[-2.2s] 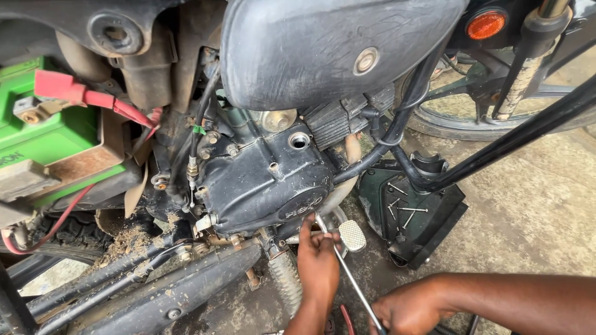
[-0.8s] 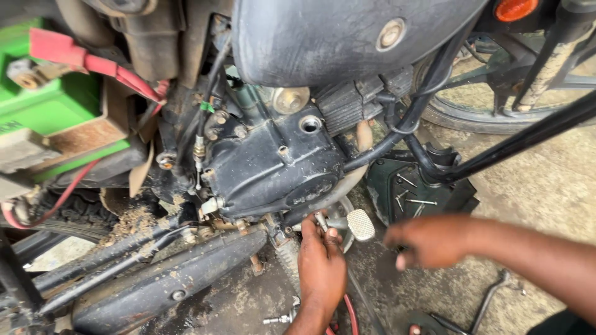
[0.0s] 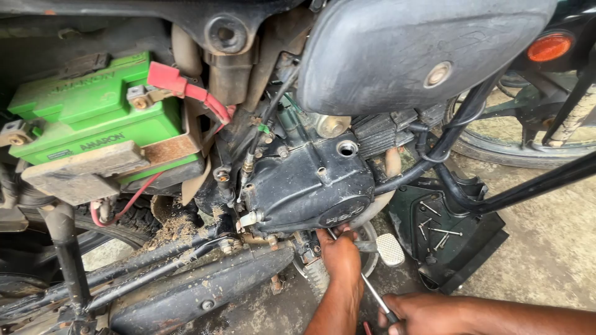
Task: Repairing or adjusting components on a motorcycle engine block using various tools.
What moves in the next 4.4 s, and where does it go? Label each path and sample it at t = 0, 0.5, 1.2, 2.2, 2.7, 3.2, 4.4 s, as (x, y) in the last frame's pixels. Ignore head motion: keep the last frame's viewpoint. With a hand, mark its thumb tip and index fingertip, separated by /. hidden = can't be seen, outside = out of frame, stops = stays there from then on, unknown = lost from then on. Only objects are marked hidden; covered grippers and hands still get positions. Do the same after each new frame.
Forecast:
T-handle socket wrench: (368, 284) (377, 277) (383, 282) (391, 280) (388, 285) (361, 275) (347, 287)
left hand: (349, 232)/(332, 215) (353, 225)/(343, 216) (352, 225)/(342, 219) (355, 221)/(338, 212) (355, 226)/(336, 215) (366, 249)/(319, 239) (350, 285)/(349, 275)
right hand: (393, 334)/(388, 324) (398, 315)/(389, 310) (404, 317)/(394, 311) (405, 307)/(399, 307) (400, 309)/(395, 307) (388, 317)/(379, 313) (358, 318)/(347, 313)

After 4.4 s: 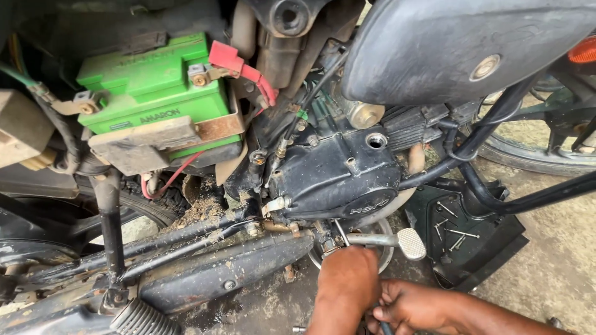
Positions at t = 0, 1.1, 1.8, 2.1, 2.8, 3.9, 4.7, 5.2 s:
left hand: (369, 281)/(368, 272) (363, 304)/(362, 286) (395, 328)/(373, 322) outside outside/(376, 330) (378, 264)/(367, 260) (378, 269)/(361, 268) (377, 270)/(360, 270)
right hand: (375, 315)/(363, 310) (375, 312)/(369, 311) outside outside (388, 332)/(398, 332) (371, 298)/(364, 297) (373, 314)/(360, 312) (378, 317)/(366, 309)

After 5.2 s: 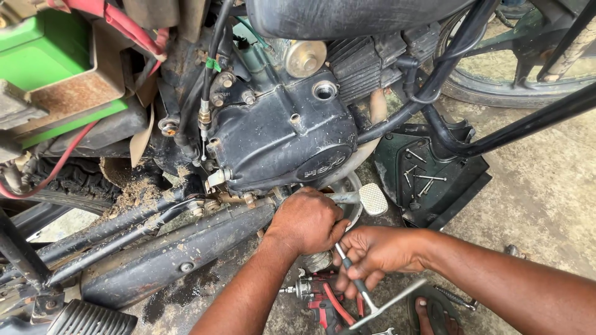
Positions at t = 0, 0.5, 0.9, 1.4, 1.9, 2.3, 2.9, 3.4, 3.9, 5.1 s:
right hand: (346, 272)/(335, 265) (345, 279)/(343, 267) (346, 279)/(341, 269) (350, 284)/(349, 274) (349, 284)/(347, 279) (351, 283)/(343, 270) (346, 273)/(331, 265) (348, 275)/(339, 266) (342, 277)/(338, 269) (343, 268)/(338, 266)

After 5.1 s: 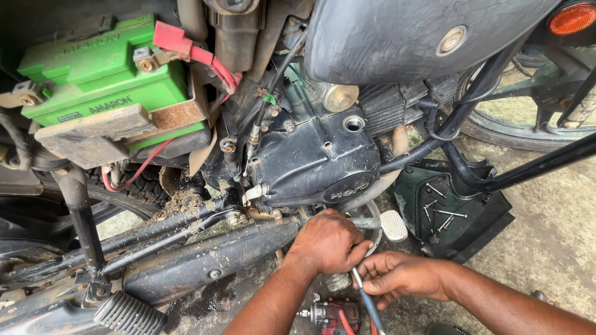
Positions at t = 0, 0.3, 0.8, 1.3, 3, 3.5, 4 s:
T-handle socket wrench: (356, 274) (355, 273) (346, 271) (327, 268) (329, 272) (337, 274) (342, 275)
left hand: (368, 246)/(350, 249) (368, 246)/(350, 251) (379, 296)/(361, 297) (359, 295)/(339, 295) (366, 306)/(341, 307) unknown
right hand: (363, 289)/(357, 288) (368, 289)/(349, 283) (357, 255)/(343, 241) (321, 223)/(314, 204) (326, 208)/(320, 204) (320, 212)/(325, 224) (323, 211)/(326, 218)

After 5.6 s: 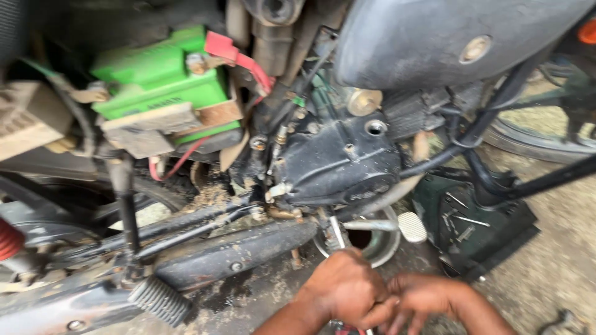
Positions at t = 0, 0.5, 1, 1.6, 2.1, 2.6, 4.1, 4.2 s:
T-handle socket wrench: (354, 282) (306, 286) (314, 280) (314, 270) (313, 273) stops
left hand: (387, 299)/(367, 300) (327, 299)/(311, 302) (305, 275)/(288, 276) (315, 250)/(310, 256) (316, 308)/(307, 314) (317, 334)/(306, 319) (312, 247)/(312, 251) (311, 244)/(315, 249)

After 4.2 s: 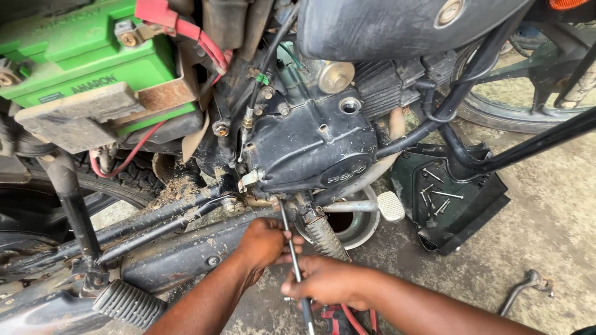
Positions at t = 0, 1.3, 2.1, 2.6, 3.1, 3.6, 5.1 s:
T-handle socket wrench: (294, 261) (293, 260) (295, 265) (291, 261) (282, 266) (286, 258) (286, 267)
left hand: (291, 229)/(295, 233) (297, 229)/(292, 235) (295, 230)/(292, 241) (288, 227)/(292, 229) (279, 225)/(285, 228) (285, 225)/(288, 231) (284, 216)/(253, 196)
right hand: (286, 285)/(288, 287) (287, 284)/(286, 284) (284, 287)/(288, 289) (286, 286)/(278, 282) (287, 293)/(277, 284) (291, 296)/(284, 288) (291, 306)/(283, 298)

